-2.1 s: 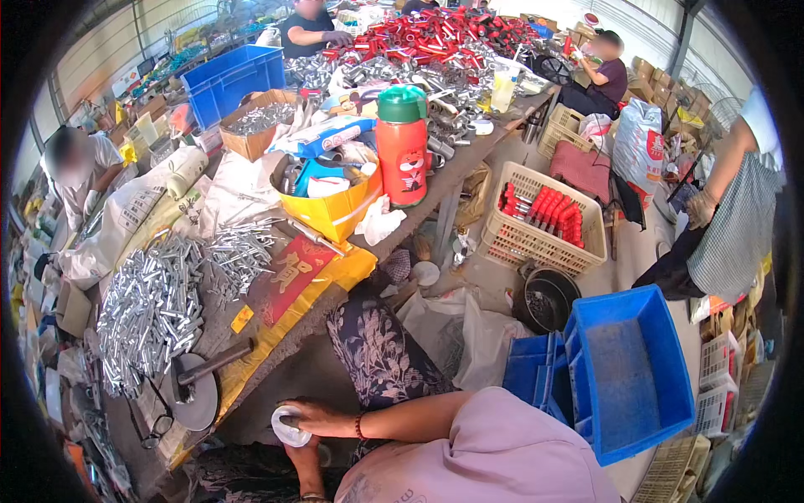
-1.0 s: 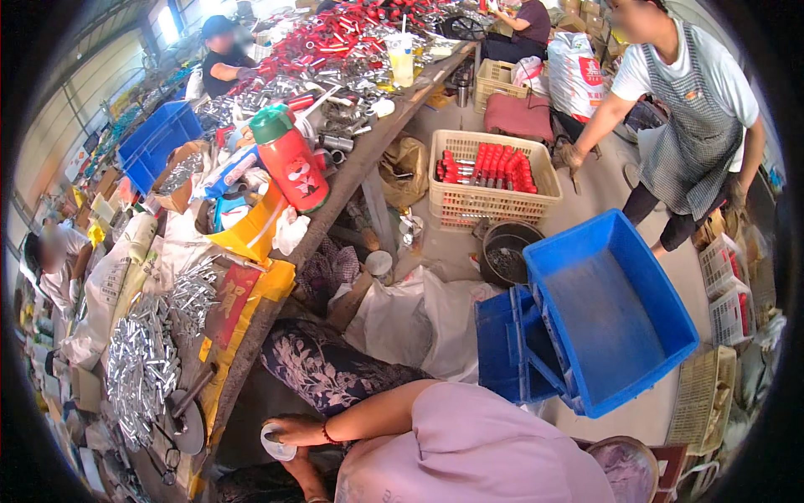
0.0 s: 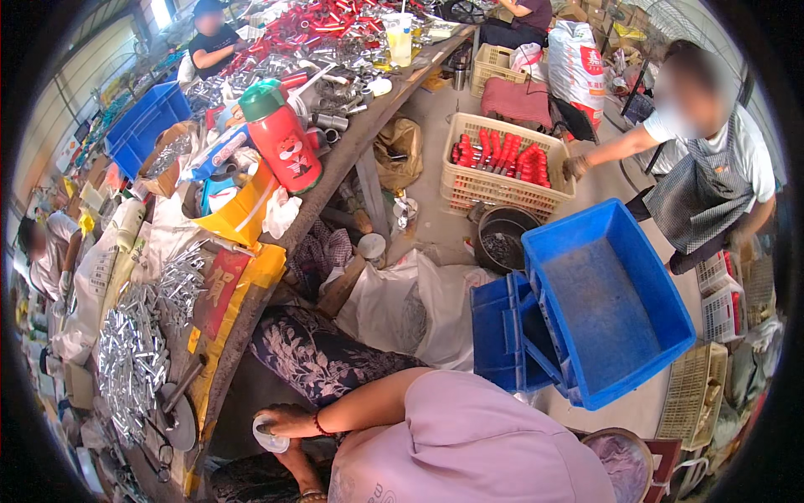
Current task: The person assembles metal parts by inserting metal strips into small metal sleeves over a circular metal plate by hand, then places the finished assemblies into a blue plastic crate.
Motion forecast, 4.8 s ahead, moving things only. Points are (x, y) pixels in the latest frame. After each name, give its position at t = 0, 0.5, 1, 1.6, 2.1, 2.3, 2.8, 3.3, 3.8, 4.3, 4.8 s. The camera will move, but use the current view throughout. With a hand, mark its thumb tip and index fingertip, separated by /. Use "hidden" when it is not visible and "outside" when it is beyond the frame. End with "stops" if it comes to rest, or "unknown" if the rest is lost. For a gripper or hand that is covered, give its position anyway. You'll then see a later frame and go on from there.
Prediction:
clear plastic drink cup with straw: (271, 434) (266, 437) (272, 453) (251, 462) (237, 468) (229, 466) (242, 454) (241, 466) (249, 465) (269, 445) (345, 346)
left hand: (289, 427)/(267, 421) (288, 426)/(262, 421) (298, 448)/(257, 442) (255, 480)/(211, 447) (254, 492)/(208, 480) (253, 496)/(201, 481) (285, 502)/(195, 466) (237, 491)/(193, 474) outside/(201, 482) (259, 432)/(222, 416) (350, 366)/(316, 326)
right hand: (263, 428)/(257, 419) (264, 424)/(251, 409) (261, 406)/(259, 398) (275, 409)/(271, 404) (286, 408)/(282, 408) (278, 407)/(281, 410) (274, 419)/(281, 421) (276, 426)/(269, 429) (275, 423)/(269, 426) (316, 473)/(239, 391) (346, 374)/(323, 314)

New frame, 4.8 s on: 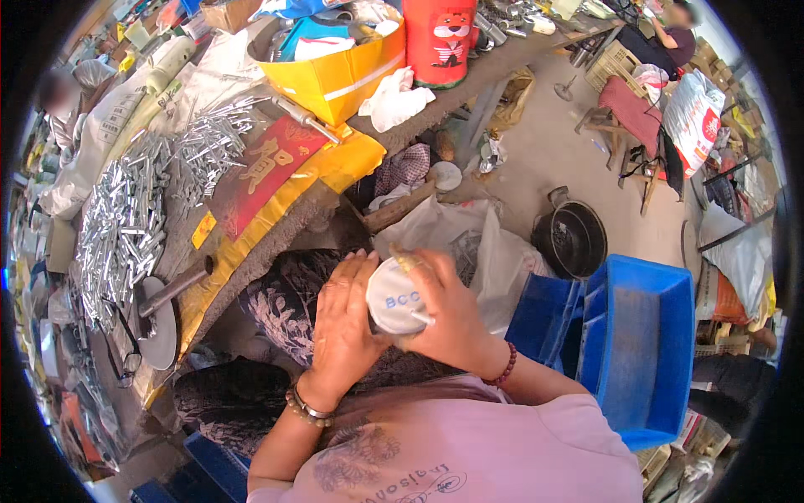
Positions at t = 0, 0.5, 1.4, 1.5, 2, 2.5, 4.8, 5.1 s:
clear plastic drink cup with straw: (402, 297) (485, 207) (433, 132) (426, 137) hidden hidden (433, 154) (433, 154)
left hand: (393, 317)/(378, 260) (264, 351)/(236, 327) unknown
right hand: (388, 328)/(396, 250) (462, 224)/(494, 192) (417, 153)/(432, 123) (416, 153)/(430, 122) (422, 163)/(422, 146) (422, 170)/(421, 170) (240, 308)/(230, 271) (230, 307)/(229, 283)

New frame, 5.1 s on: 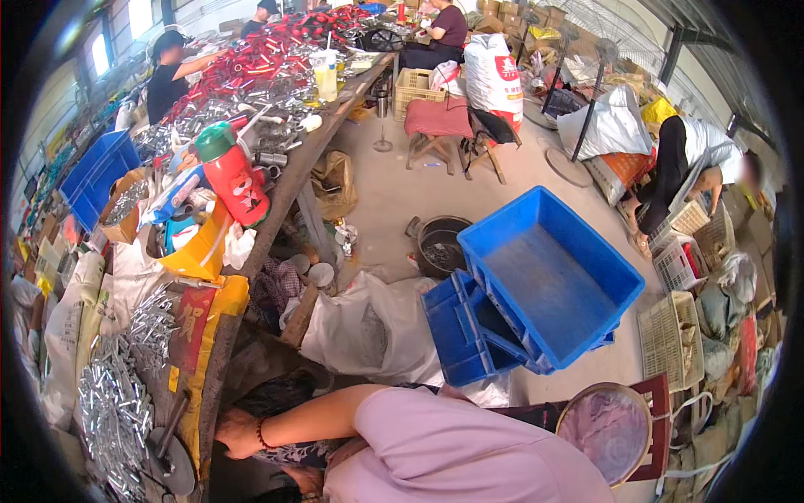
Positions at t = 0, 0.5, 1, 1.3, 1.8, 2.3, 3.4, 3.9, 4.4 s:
black-framed eyeglasses: outside outside outside outside outside (169, 480) outside hidden hidden
right hand: (228, 451)/(217, 435) (255, 425)/(248, 400) (215, 382)/(194, 375) (191, 362)/(172, 359) (194, 373)/(178, 370) (203, 465)/(189, 453) outside/(127, 468) (191, 441)/(135, 407) (112, 376)/(103, 364)

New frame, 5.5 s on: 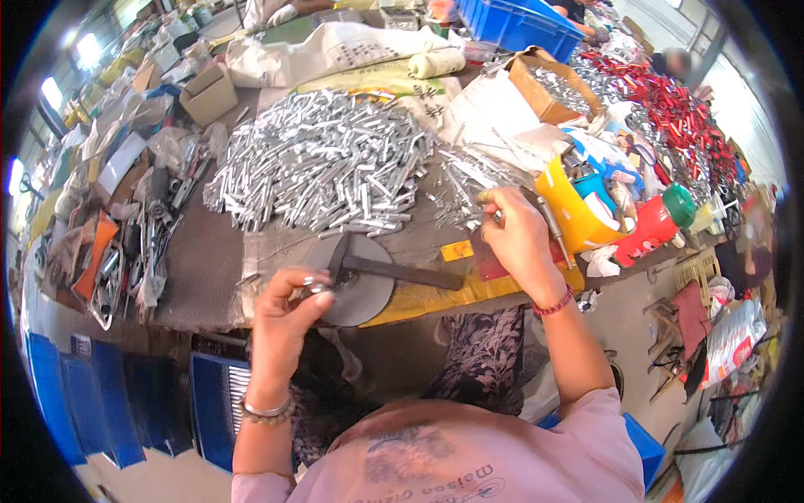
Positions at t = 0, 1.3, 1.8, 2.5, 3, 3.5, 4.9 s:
small metal sleeve: (314, 288) (336, 295) (343, 300) (341, 300) (345, 299) stops
thin metal strip: hidden (357, 293) (356, 298) (377, 292) (360, 296) hidden (377, 291)
left hand: (327, 296)/(319, 279) (331, 304)/(324, 293) (334, 308)/(331, 297) (330, 308)/(327, 298) (337, 307)/(331, 300) stops
right hand: (487, 219)/(483, 201) (387, 296)/(389, 295) (384, 303)/(383, 299) (469, 227)/(474, 219) (368, 282)/(349, 263) (355, 289)/(325, 262) (415, 291)/(390, 259)

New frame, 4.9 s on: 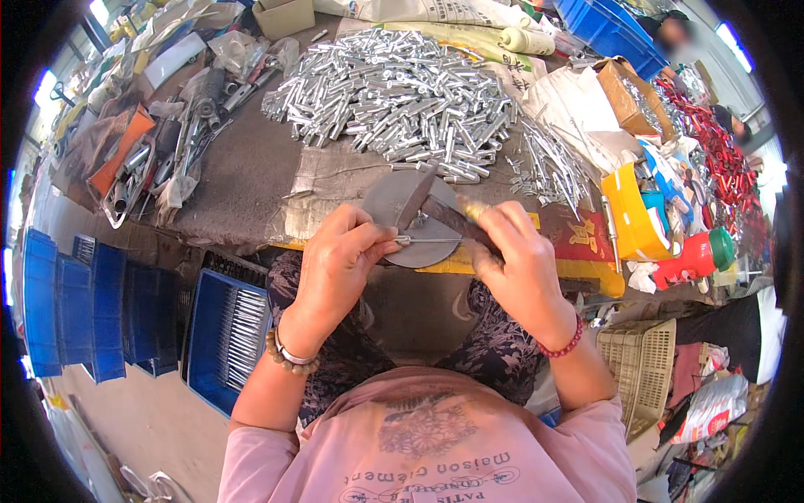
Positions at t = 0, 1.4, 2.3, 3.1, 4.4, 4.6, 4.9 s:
small hammer: (450, 218) (448, 232) (466, 228) (476, 231) (447, 210) stops
small metal sleeve: (401, 239) (397, 238) (396, 240) (397, 242) (385, 253) (370, 258) (240, 291)
thin metal strip: (435, 240) (421, 237) (436, 249) (438, 243) (402, 296) (391, 300) (274, 314)
left hand: (386, 247)/(384, 235) (385, 246)/(382, 234) (384, 248)/(382, 239) (386, 250)/(383, 239) (382, 272)/(363, 234) (374, 283)/(355, 242) (248, 302)/(234, 288)
right hand: (477, 248)/(464, 208) (484, 262)/(462, 237) (490, 259)/(468, 235) (490, 263)/(475, 230) (405, 323)/(403, 304) (403, 330)/(397, 301) (452, 256)/(452, 233)

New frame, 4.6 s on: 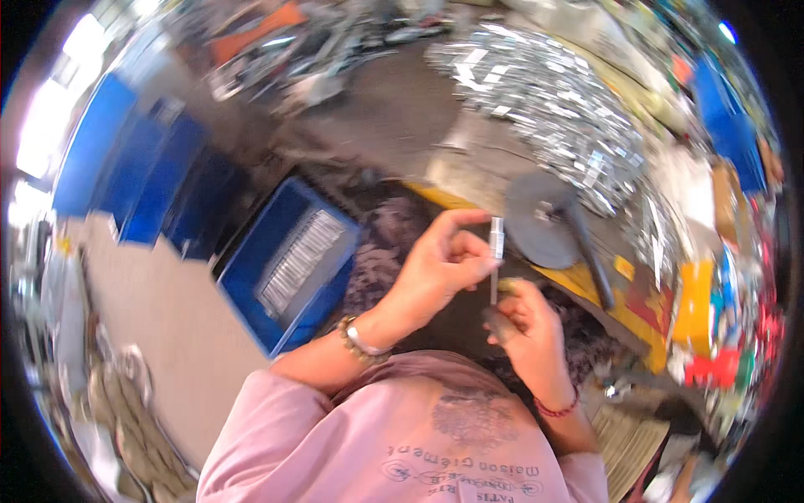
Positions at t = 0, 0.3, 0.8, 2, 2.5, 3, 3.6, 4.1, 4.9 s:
small metal sleeve: (496, 238) (331, 214) hidden hidden hidden hidden hidden hidden hidden
thin metal strip: (494, 284) (354, 250) hidden hidden hidden hidden hidden hidden hidden
small metal sleeve: hidden hidden hidden hidden (472, 143) (525, 230) (522, 233) (521, 235) hidden
left hand: (493, 262)/(484, 217) (335, 227)/(324, 208) (265, 281)/(263, 276) (527, 139)/(539, 127) (487, 150)/(496, 144) (512, 228)/(518, 217) (507, 231)/(516, 219) (507, 237)/(513, 227) unknown
right hand: (489, 316)/(495, 288) (561, 270)/(565, 250) (569, 264)/(576, 242) (535, 273)/(539, 247) (644, 262)/(652, 255) (627, 263)/(636, 258) (559, 263)/(562, 266) (552, 264)/(554, 263) (622, 244)/(627, 242)

